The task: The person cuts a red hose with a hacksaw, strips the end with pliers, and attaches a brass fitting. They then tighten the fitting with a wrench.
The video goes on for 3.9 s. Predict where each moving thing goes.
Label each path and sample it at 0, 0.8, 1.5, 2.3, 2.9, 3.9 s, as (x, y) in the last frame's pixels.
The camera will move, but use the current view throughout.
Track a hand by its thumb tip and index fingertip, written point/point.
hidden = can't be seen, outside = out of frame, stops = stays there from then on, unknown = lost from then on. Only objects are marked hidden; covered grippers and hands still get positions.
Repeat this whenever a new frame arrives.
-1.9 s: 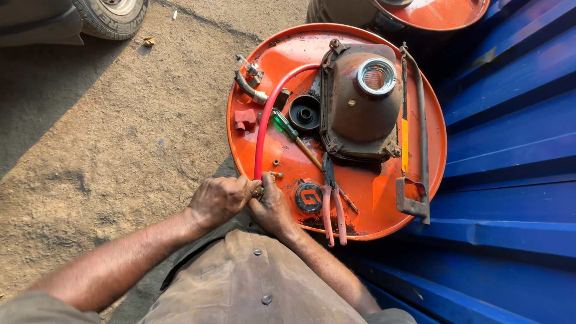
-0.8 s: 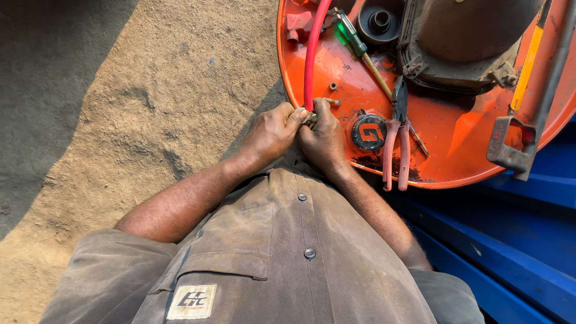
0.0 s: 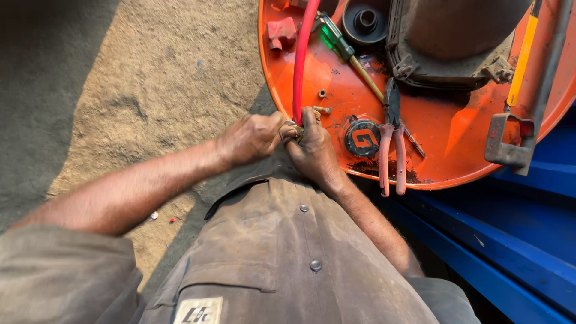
red hose with brass fitting: (303, 40) (351, 52) (383, 99) (433, 128) (456, 108) (503, 220)
pliers with pink handles: (392, 133) (392, 133) (392, 133) (392, 133) (392, 133) (398, 102)
silver open-ended wrench: (290, 125) (334, 88) (353, 81) (393, 64) stops
left hand: (291, 131)/(281, 125) (341, 52)/(334, 42) (398, 19)/(398, 48) (484, 78)/(461, 97) (494, 52)/(497, 77) (411, 174)/(422, 165)
right hand: (291, 136)/(300, 117) (348, 157)/(351, 137) (372, 191)/(380, 169) (388, 158)/(403, 174) (370, 204)/(390, 199) (503, 221)/(498, 209)

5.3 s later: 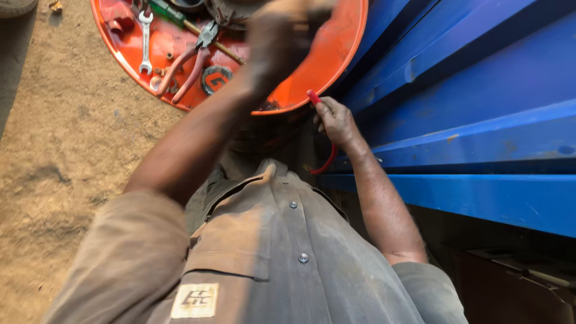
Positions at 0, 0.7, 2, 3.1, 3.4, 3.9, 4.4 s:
red hose with brass fitting: (334, 148) (332, 156) (328, 159) (323, 159) (329, 149) (316, 135) (321, 102)
hacksaw with yellow blade: (315, 9) (289, 96) (293, 127) (279, 136) (297, 108) (296, 110) (273, 146)
left hand: (321, 22)/(316, 8) (243, 170)/(227, 163) (234, 191)/(224, 185) (211, 211)/(198, 204) (241, 180)/(234, 174) (243, 175)/(232, 174) (190, 219)/(189, 206)
right hand: (317, 104)/(312, 106) (317, 99)/(314, 107) (323, 96)/(323, 114) (321, 97)/(317, 109) (321, 90)/(315, 98) (312, 96)/(320, 98) (319, 97)/(320, 107)

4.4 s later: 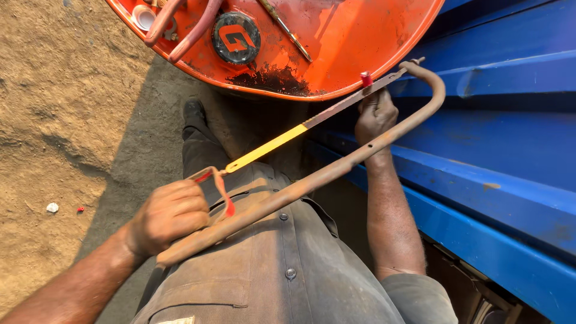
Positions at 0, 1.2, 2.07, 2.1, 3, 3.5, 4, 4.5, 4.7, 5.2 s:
red hose with brass fitting: (368, 88) (359, 164) (356, 181) (359, 178) (366, 167) (351, 97) (362, 138) (354, 137) (345, 154) (346, 149)
hacksaw with yellow blade: (315, 155) (328, 146) (351, 136) (351, 135) (343, 135) (350, 126) (294, 151) (360, 97) (361, 86) (336, 119)
left hand: (206, 242)/(203, 224) (234, 222)/(229, 205) (264, 207)/(257, 197) (264, 206)/(257, 197) (258, 201)/(250, 187) (272, 188)/(259, 184) (207, 218)/(194, 217) (290, 150)/(273, 148) (291, 143)/(271, 148) (253, 186)/(246, 183)
right hand: (370, 85)/(363, 92) (366, 86)/(358, 104) (357, 96)/(356, 99) (356, 96)/(354, 101) (351, 94)/(350, 110) (348, 100)/(350, 96) (364, 90)/(352, 105) (352, 89)/(347, 113) (351, 91)/(344, 100) (362, 90)/(352, 101)

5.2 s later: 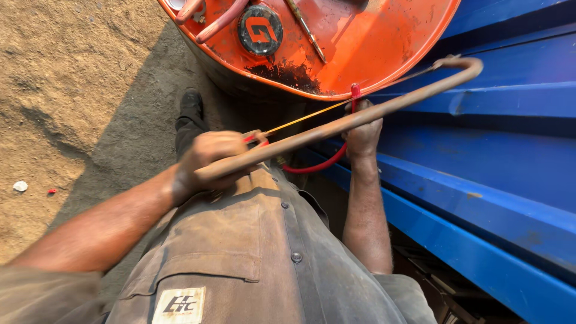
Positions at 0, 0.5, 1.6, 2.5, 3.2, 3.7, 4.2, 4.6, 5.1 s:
red hose with brass fitting: (338, 156) (343, 165) (344, 165) (351, 99) (355, 172) (356, 178) (341, 151) (359, 175) (384, 144)
hacksaw with yellow blade: (342, 118) (326, 135) (322, 140) (319, 159) (312, 169) (344, 193) (564, 116) (480, 4) (554, 109)
left hand: (254, 171)/(248, 167) (237, 195)/(230, 172) (247, 198)/(241, 172) (231, 210)/(221, 195) (237, 185)/(227, 176) (244, 168)/(234, 164) (366, 102)/(355, 93) (360, 70)/(360, 59) (365, 161)/(382, 132)
right hand: (361, 103)/(350, 112) (366, 104)/(352, 115) (371, 101)/(359, 112) (348, 102)/(351, 104) (371, 105)/(362, 114) (372, 105)/(359, 115) (371, 93)/(352, 102) (393, 137)/(376, 139) (446, 138)/(430, 120)

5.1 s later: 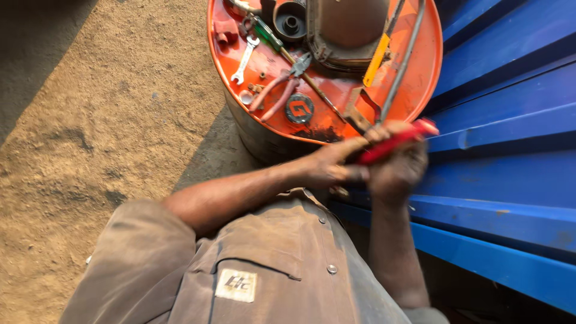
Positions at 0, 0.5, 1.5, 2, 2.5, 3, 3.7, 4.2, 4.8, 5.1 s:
red hose with brass fitting: (373, 155) (256, 129) (278, 109) (278, 117) (282, 114) (228, 82) (164, 178) (182, 71) (196, 64) (203, 104)
pliers with pink handles: (283, 85) (316, 91) (321, 138) (310, 144) (305, 140) (235, 178) (262, 68) (199, 194) (258, 68) (262, 77)
left hand: (364, 172)/(373, 151) (275, 122)/(273, 107) (278, 113)/(281, 100) (285, 117)/(290, 100) (284, 113)/(287, 104) (180, 46)/(208, 43) (181, 46)/(206, 74) (149, 50)/(185, 62) (184, 62)/(209, 77) (194, 78)/(220, 105)
right hand: (410, 137)/(398, 130) (294, 98)/(326, 89) (308, 171)/(312, 159) (306, 182)/(302, 145) (293, 174)/(305, 135) (274, 212)/(215, 173) (267, 70)/(276, 27) (262, 226)/(202, 193) (268, 76)/(245, 25) (277, 79)/(258, 34)

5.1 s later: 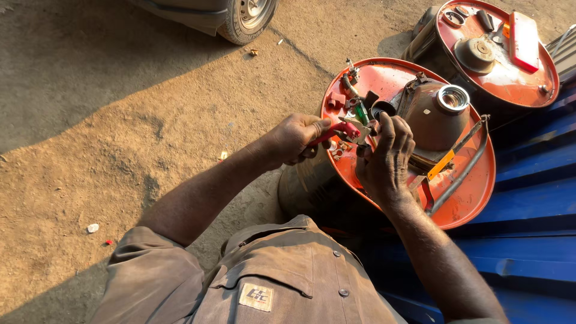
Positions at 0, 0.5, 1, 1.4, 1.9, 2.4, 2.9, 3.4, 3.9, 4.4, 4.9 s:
red hose with brass fitting: (320, 138) (279, 124) (302, 133) (271, 157) (306, 109) (308, 97) (237, 156) (307, 137) (303, 125) (295, 130) (284, 135)
pliers with pink handles: (371, 140) (341, 184) (334, 170) (362, 131) (324, 175) (333, 147) (346, 142) (327, 189) (348, 137) (309, 182) (324, 165)
left hand: (327, 119)/(328, 145) (320, 135)/(312, 147) (310, 124)/(313, 122) (312, 98)/(316, 110) (293, 90)/(304, 106) (301, 100)/(305, 95) (309, 109)/(309, 122) (305, 126)/(306, 133) (296, 117)/(302, 137) (287, 116)/(303, 132) (302, 128)/(309, 122)
right hand: (369, 149)/(382, 115) (341, 225)/(324, 200) (319, 214)/(306, 174) (358, 138)/(373, 101) (340, 222)/(299, 180) (321, 177)/(315, 147) (347, 171)/(350, 128) (340, 235)/(302, 200) (344, 145)/(356, 115) (323, 225)/(283, 191) (315, 191)/(318, 162)

